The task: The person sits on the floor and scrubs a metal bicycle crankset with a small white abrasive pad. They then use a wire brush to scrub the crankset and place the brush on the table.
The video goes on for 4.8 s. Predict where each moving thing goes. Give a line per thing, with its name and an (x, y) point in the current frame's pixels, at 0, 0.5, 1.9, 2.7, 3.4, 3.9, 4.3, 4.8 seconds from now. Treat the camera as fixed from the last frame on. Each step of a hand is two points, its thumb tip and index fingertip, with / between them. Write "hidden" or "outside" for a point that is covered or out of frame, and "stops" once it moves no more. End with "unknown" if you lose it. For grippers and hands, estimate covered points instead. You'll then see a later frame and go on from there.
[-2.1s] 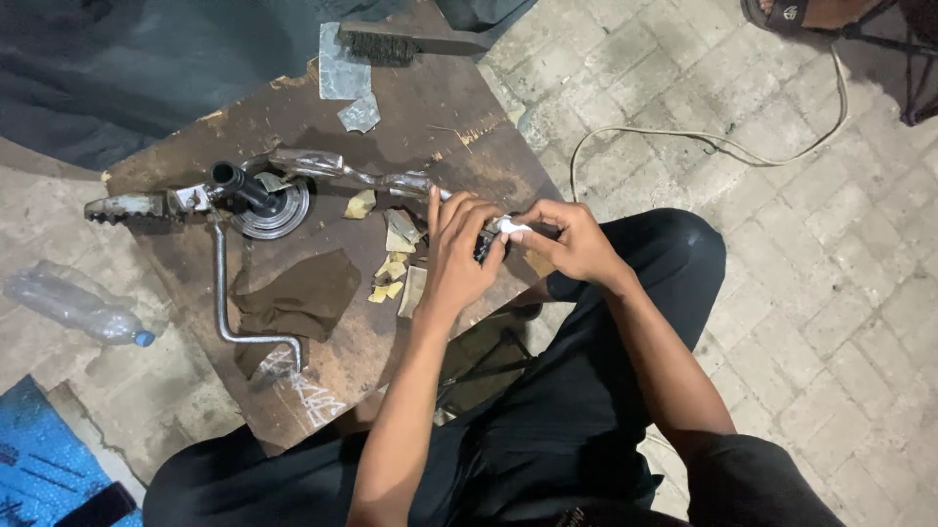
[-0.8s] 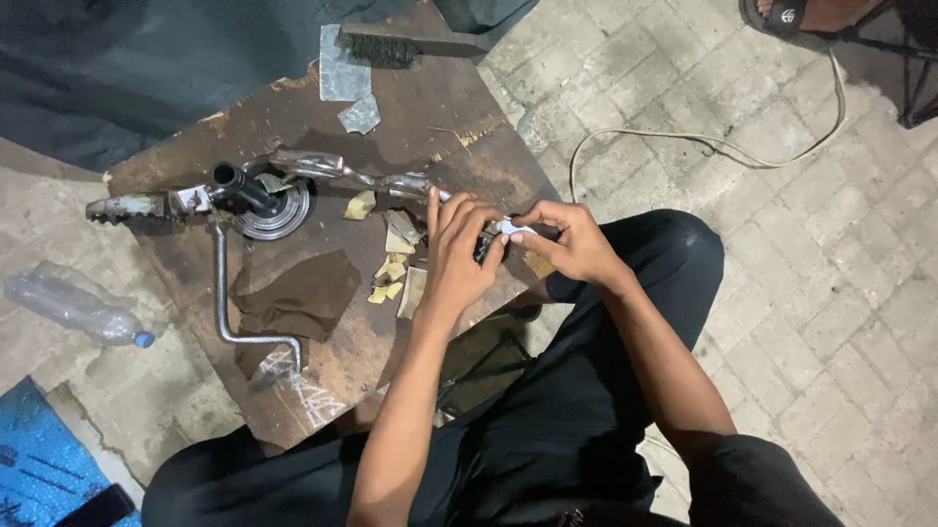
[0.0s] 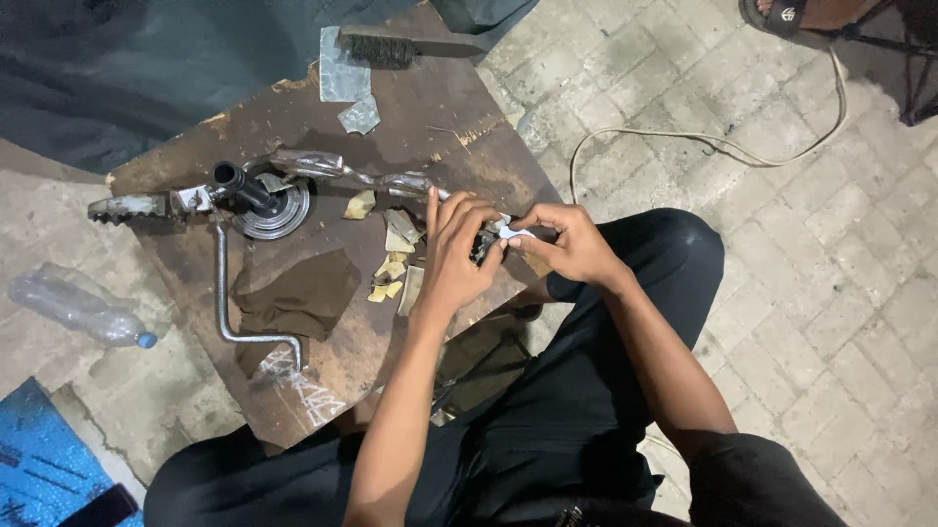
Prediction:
right hand: (509, 238)/(510, 230) (514, 243)/(517, 234) (521, 230)/(516, 227) (521, 231)/(516, 230) (518, 235)/(516, 235) (522, 237)/(527, 242) stops

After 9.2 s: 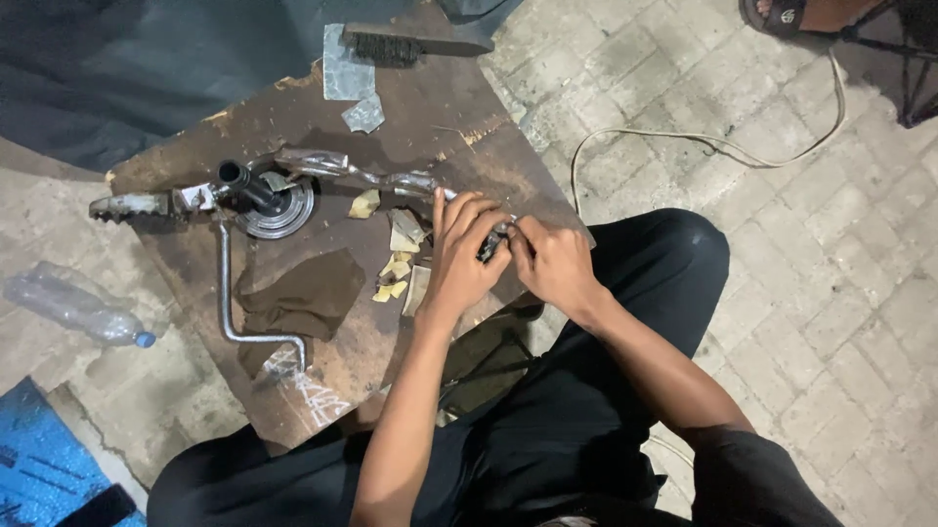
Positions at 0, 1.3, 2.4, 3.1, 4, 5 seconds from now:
right hand: (518, 236)/(525, 241) (518, 236)/(523, 245) (523, 241)/(528, 233) (519, 243)/(522, 235) (520, 239)/(524, 232) (523, 220)/(538, 227)

